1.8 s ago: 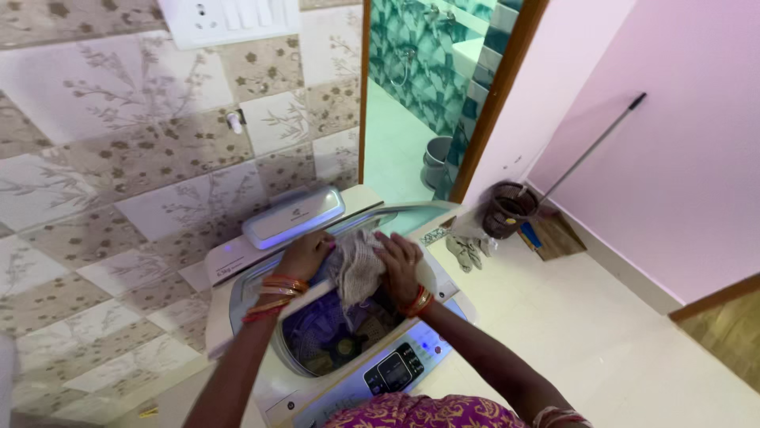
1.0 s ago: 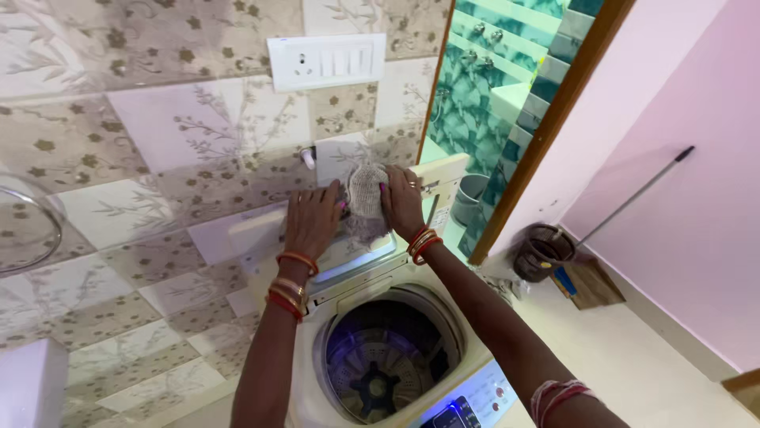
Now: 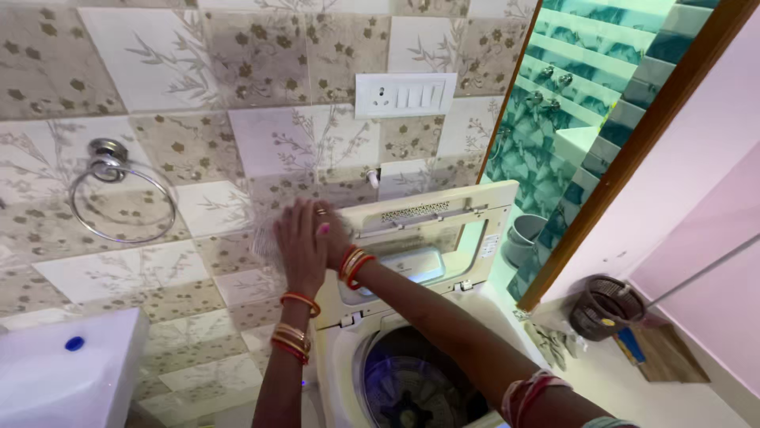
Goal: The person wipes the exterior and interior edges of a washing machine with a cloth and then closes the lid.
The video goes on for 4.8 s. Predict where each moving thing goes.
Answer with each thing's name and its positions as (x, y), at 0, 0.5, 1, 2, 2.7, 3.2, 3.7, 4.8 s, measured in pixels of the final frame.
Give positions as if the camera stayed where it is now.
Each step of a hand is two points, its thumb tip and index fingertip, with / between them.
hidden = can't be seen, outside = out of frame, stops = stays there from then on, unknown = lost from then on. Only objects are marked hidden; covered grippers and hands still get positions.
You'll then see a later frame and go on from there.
grey cleaning cloth: (283, 235) (301, 242) (445, 207) (454, 257) (442, 218) (458, 208) (464, 215) (435, 201)
left hand: (323, 225)/(309, 200) (356, 227)/(332, 203) (455, 207)/(447, 184) (462, 267)/(476, 248) (434, 240)/(437, 225) (465, 227)/(462, 207) (467, 228)/(464, 209) (433, 216)/(440, 197)
right hand: (296, 244)/(293, 212) (332, 244)/(327, 215) (455, 205)/(455, 186) (469, 260)/(488, 248) (444, 230)/(447, 220) (463, 226)/(465, 212) (468, 225)/(473, 211) (448, 206)/(446, 196)

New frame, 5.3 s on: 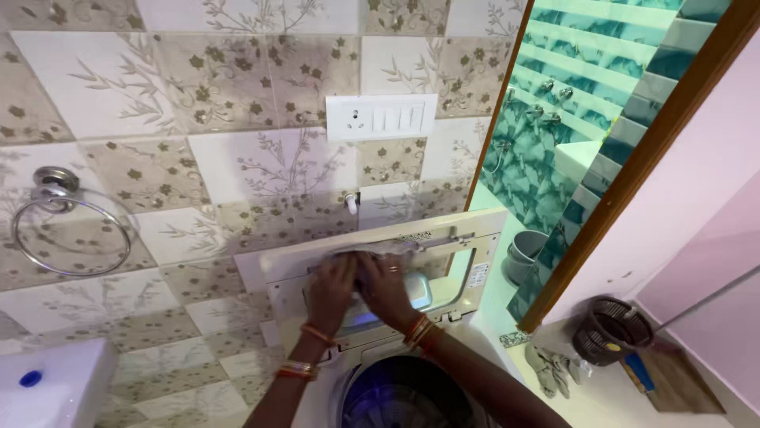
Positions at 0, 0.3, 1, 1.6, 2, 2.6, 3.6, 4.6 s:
grey cleaning cloth: (366, 257) (311, 266) (332, 356) (424, 326) (409, 324) (359, 297) (413, 328) (480, 261)
left hand: (349, 278)/(352, 254) (279, 287)/(277, 265) (328, 378)/(301, 378) (391, 360)/(391, 327) (379, 350)/(372, 323) (365, 314)/(346, 289) (406, 344)/(412, 317) (497, 266)/(501, 243)
right hand: (357, 285)/(361, 249) (301, 296)/(290, 269) (328, 379)/(321, 365) (400, 355)/(395, 337) (385, 333)/(382, 324) (365, 299)/(362, 289) (421, 338)/(417, 317) (501, 259)/(496, 245)

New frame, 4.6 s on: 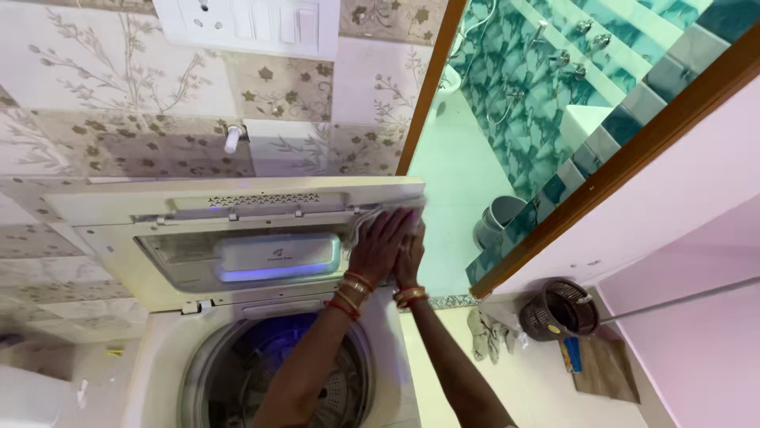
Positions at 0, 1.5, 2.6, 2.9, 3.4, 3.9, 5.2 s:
grey cleaning cloth: (385, 228) (359, 286) (380, 346) (375, 346) (381, 403) outside (162, 302)
left hand: (400, 239)/(409, 214) (362, 304)/(351, 280) (402, 384)/(376, 349) (395, 388)/(371, 355) outside/(365, 404) outside (179, 333)/(157, 301)
right hand: (410, 231)/(415, 213) (368, 302)/(372, 283) (382, 362)/(382, 335) (381, 369)/(376, 343) (371, 421)/(374, 400) outside (165, 333)/(167, 302)

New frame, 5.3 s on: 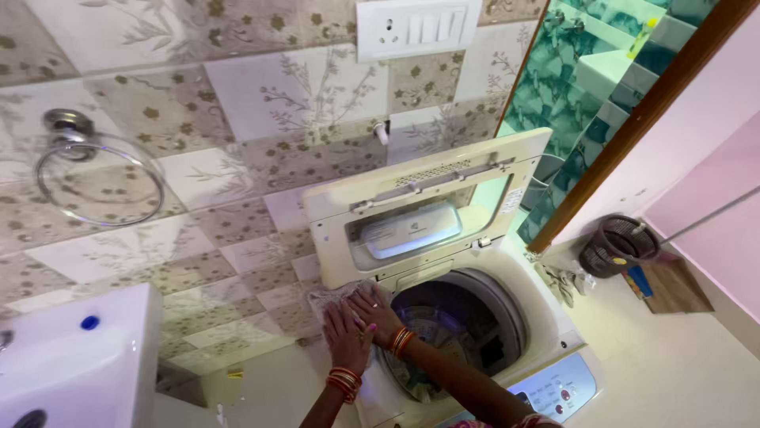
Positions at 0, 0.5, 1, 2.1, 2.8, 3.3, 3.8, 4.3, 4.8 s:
grey cleaning cloth: (340, 300) (423, 276) (440, 263) (402, 381) (449, 371) (506, 331) (493, 300) (444, 269) (512, 308)
left hand: (374, 323)/(342, 299) (439, 308)/(428, 278) (428, 293)/(438, 270) (416, 416)/(397, 391) (464, 404)/(443, 384) (510, 380)/(496, 361) (496, 290)/(503, 288) (433, 281)/(447, 269) (499, 314)/(494, 322)
right hand: (355, 323)/(346, 299) (422, 289)/(440, 260) (448, 258)/(454, 252) (413, 394)/(425, 391) (449, 379)/(463, 380) (497, 359)/(496, 347) (484, 292)/(482, 290) (463, 288)/(461, 287) (516, 335)/(516, 325)

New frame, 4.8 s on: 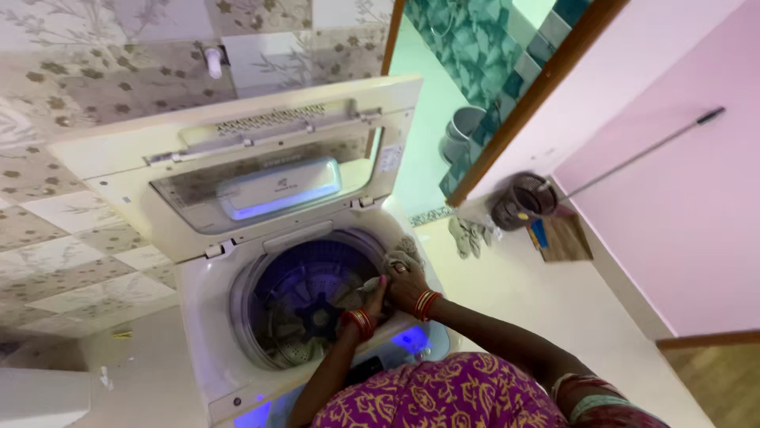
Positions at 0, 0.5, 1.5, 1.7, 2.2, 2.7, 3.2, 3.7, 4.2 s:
grey cleaning cloth: (392, 269) (376, 312) (234, 420) (284, 394) (420, 347) (424, 325) (434, 332) (437, 337) (352, 378)
left hand: (376, 275)/(378, 282) (377, 325)/(372, 324) outside (307, 424)/(293, 405) (425, 388)/(423, 361) (436, 348)/(437, 320) (450, 324)/(451, 301) (433, 371)/(446, 341) (352, 426)/(350, 393)
right hand: (390, 296)/(393, 286) (378, 333)/(385, 327) outside outside/(304, 427) (434, 398)/(433, 370) (440, 334)/(445, 309) (452, 310)/(445, 316) (445, 354)/(467, 332) (372, 412)/(369, 368)

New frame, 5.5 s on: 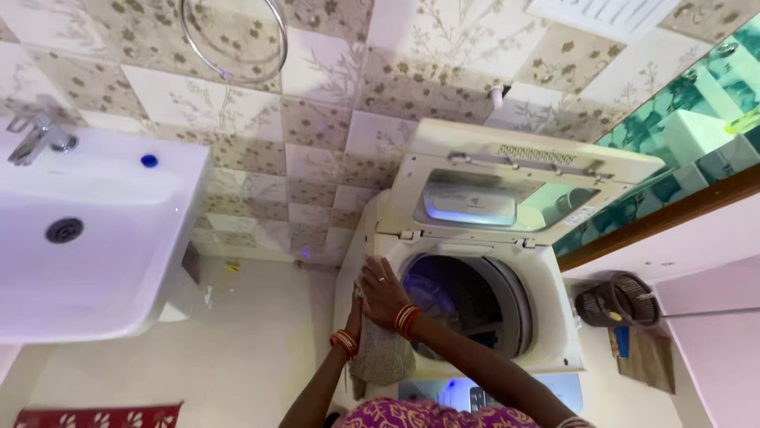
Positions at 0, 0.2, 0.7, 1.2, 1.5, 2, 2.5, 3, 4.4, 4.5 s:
grey cleaning cloth: (380, 345) (381, 317) (381, 272) (374, 354) (377, 382) (386, 398) (497, 400) (535, 392) (558, 390) (560, 389)
left hand: (369, 293)/(365, 276) (370, 264)/(367, 250) (367, 230)/(364, 220) (356, 316)/(357, 306) (347, 339)/(363, 330) (357, 400)/(355, 376) (508, 426)/(503, 394) outside/(568, 389) (586, 370)/(577, 349) (585, 363)/(571, 347)
right hand: (362, 301)/(361, 277) (362, 271)/(369, 249) (373, 242)/(372, 217) (370, 326)/(366, 306) (375, 371)/(372, 355) outside/(375, 400) outside/(520, 399) (547, 419)/(570, 382) (585, 361)/(556, 359) (584, 352)/(555, 349)

